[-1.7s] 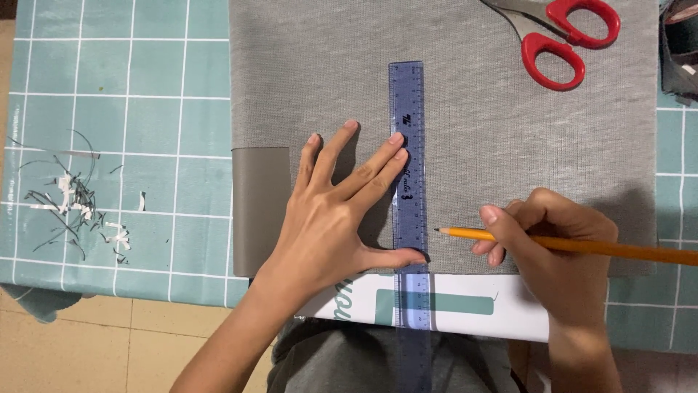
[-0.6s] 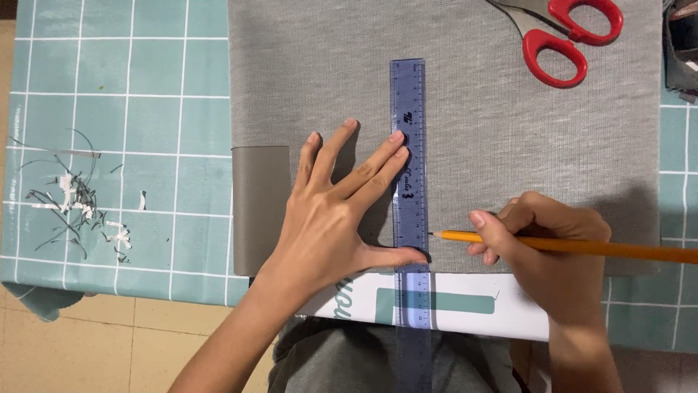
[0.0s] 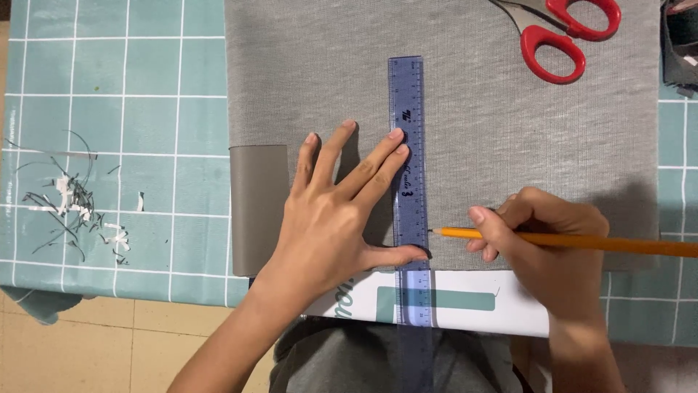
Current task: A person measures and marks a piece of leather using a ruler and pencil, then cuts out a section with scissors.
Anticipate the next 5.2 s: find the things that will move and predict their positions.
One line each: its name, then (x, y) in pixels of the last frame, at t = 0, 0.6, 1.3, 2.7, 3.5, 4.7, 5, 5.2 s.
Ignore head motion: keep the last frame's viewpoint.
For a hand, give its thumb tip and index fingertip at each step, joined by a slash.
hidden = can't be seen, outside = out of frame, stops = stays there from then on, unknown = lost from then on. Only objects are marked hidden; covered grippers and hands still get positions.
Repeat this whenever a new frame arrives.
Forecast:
orange pencil: (576, 241) (578, 240) (580, 241) (575, 256) (573, 207) (536, 171) (533, 156) (529, 118)
right hand: (475, 210)/(496, 250) (474, 208)/(497, 250) (475, 211)/(496, 248) (469, 210)/(469, 215) (439, 232)/(487, 254) (431, 233)/(474, 247) (430, 223)/(474, 238) (426, 193)/(465, 214)

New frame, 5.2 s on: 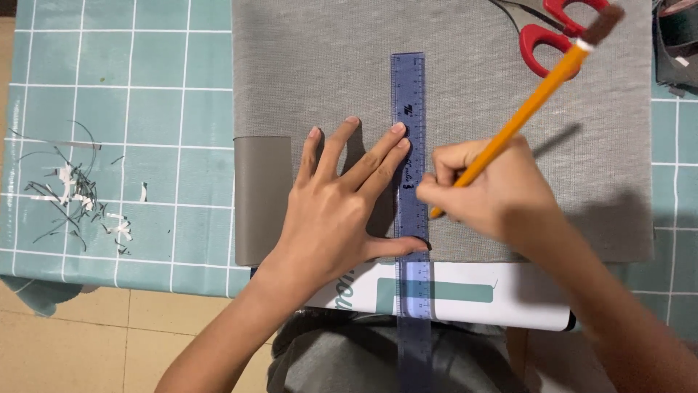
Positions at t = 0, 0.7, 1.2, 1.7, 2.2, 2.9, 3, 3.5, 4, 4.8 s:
blue transparent ruler: (412, 226) (412, 228) (411, 228) (412, 229) (411, 228) (410, 230) (411, 230) (411, 230) (411, 230) (364, 246)
orange pencil: (526, 112) (531, 71) (528, 54) (524, 50) (514, 89) (503, 75) (492, 46) (469, 70) (461, 152) (481, 343)
left hand: (426, 247)/(404, 140) (426, 249)/(403, 140) (425, 247)/(402, 140) (425, 249)/(403, 141) (426, 247)/(403, 140) (424, 248)/(401, 142) (425, 248)/(402, 141) (424, 248)/(402, 142) (420, 246)/(403, 142) (373, 248)/(311, 192)
right hand: (425, 186)/(463, 206) (435, 130)/(464, 150) (441, 99)/(469, 122) (436, 97)/(464, 123) (427, 157)/(460, 177) (425, 142)/(449, 167) (424, 108)/(447, 131) (408, 146)/(445, 166) (421, 221)/(448, 233) (416, 352)/(454, 344)

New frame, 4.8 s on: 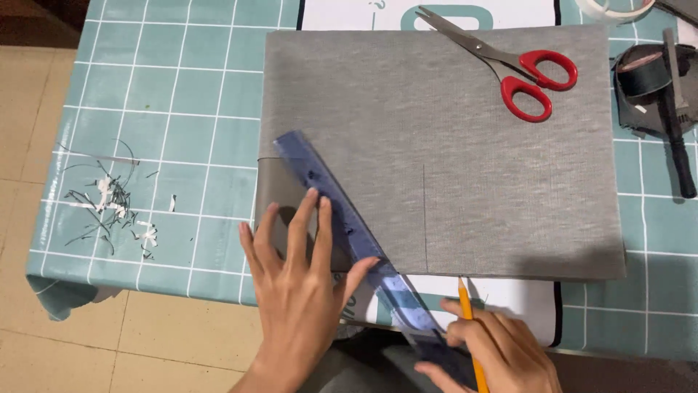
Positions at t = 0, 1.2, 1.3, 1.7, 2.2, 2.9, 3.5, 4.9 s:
blue transparent ruler: (369, 255) (424, 177) (424, 176) (424, 176) (423, 176) (423, 186) (426, 199) (426, 199)
orange pencil: (474, 349) (517, 228) (517, 229) (519, 230) (518, 225) (523, 229) (559, 133) (558, 133)
left hand: (376, 258)/(325, 204) (394, 254)/(361, 179) (394, 254)/(362, 180) (392, 250)/(363, 181) (391, 249)/(362, 179) (385, 241)/(362, 193) (382, 240)/(369, 201) (378, 237)/(369, 201)
right hand: (414, 359)/(449, 350) (509, 191)/(523, 197) (507, 195)/(523, 202) (508, 195)/(525, 201) (509, 194)/(525, 197) (507, 197)/(529, 190) (444, 126)/(470, 148) (449, 137)/(477, 155)

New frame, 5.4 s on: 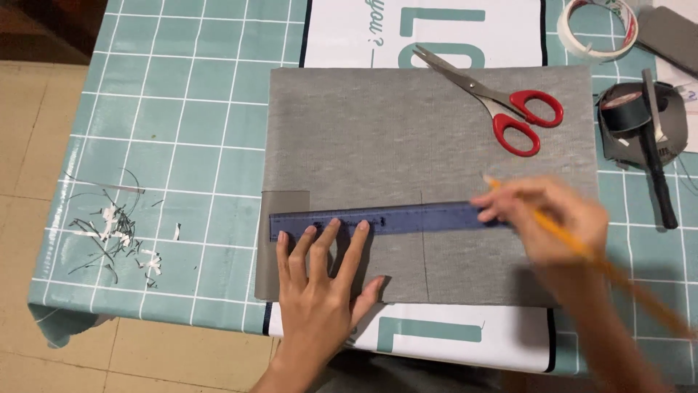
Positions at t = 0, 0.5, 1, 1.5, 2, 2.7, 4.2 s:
blue transparent ruler: (421, 218) (425, 208) stops
orange pencil: (589, 254) (501, 278) (492, 275) stops
left hand: (386, 274)/(364, 227) (398, 295)/(368, 215) (395, 294)/(368, 215) (397, 296)/(369, 215) (396, 293)/(369, 215) (399, 294)/(369, 214) (407, 325)/(370, 212)
right hand: (500, 198)/(493, 204) (466, 219)/(468, 215) stops

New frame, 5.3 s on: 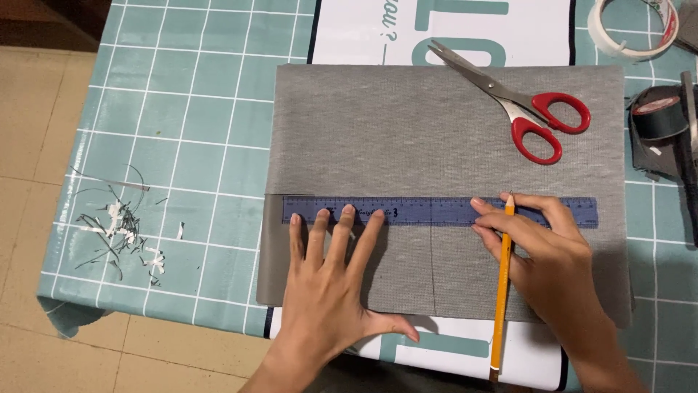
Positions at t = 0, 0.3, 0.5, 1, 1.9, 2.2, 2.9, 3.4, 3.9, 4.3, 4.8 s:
orange pencil: (503, 285) (505, 286) (619, 305) (545, 293) (543, 290) (539, 293) stops
left hand: (422, 340)/(378, 215) (429, 341)/(395, 213) (428, 341)/(395, 214) (426, 339)/(395, 216) (426, 340)/(395, 216) (349, 264)/(353, 199) (308, 253)/(332, 218) (323, 257)/(337, 220) (323, 258)/(337, 219) (322, 259)/(337, 219) (338, 263)/(350, 220)
right hand: (475, 234)/(476, 220) (468, 239)/(478, 211) (595, 229)/(555, 197) (492, 229)/(492, 222) (498, 227)/(494, 215) (493, 230)/(489, 218) (495, 230)/(486, 226) (494, 228)/(487, 226) (503, 223)/(490, 225) (494, 228)/(488, 224) (500, 230)/(487, 224)

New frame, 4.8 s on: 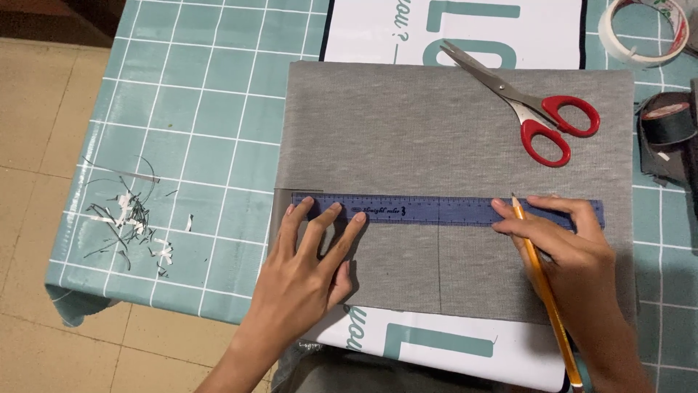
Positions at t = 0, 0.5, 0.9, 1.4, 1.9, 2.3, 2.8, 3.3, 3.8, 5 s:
blue transparent ruler: (446, 211) (446, 209) (459, 257) (463, 267) (460, 271) (463, 270) (464, 269) (468, 264) (473, 217) (472, 213)
orange pencil: (546, 294) (544, 291) (621, 267) (577, 201) (564, 203) (562, 202) (563, 200) (632, 243) (550, 300) (546, 296)
left hand: (347, 259)/(361, 216) (345, 258)/(363, 214) (368, 296)/(370, 262) (382, 313)/(378, 274) (377, 313)/(378, 276) (376, 312)/(379, 276) (377, 312)/(379, 275) (399, 340)/(380, 271) (411, 326)/(385, 217) (414, 336)/(382, 217)
right hand: (509, 230)/(496, 224) (506, 227)/(496, 222) (574, 209)/(524, 202) (455, 174)/(489, 205) (456, 180)/(478, 208) (455, 182)/(479, 209) (455, 180)/(478, 207) (513, 182)/(515, 178) (504, 235)/(502, 225) (503, 232)/(502, 220)

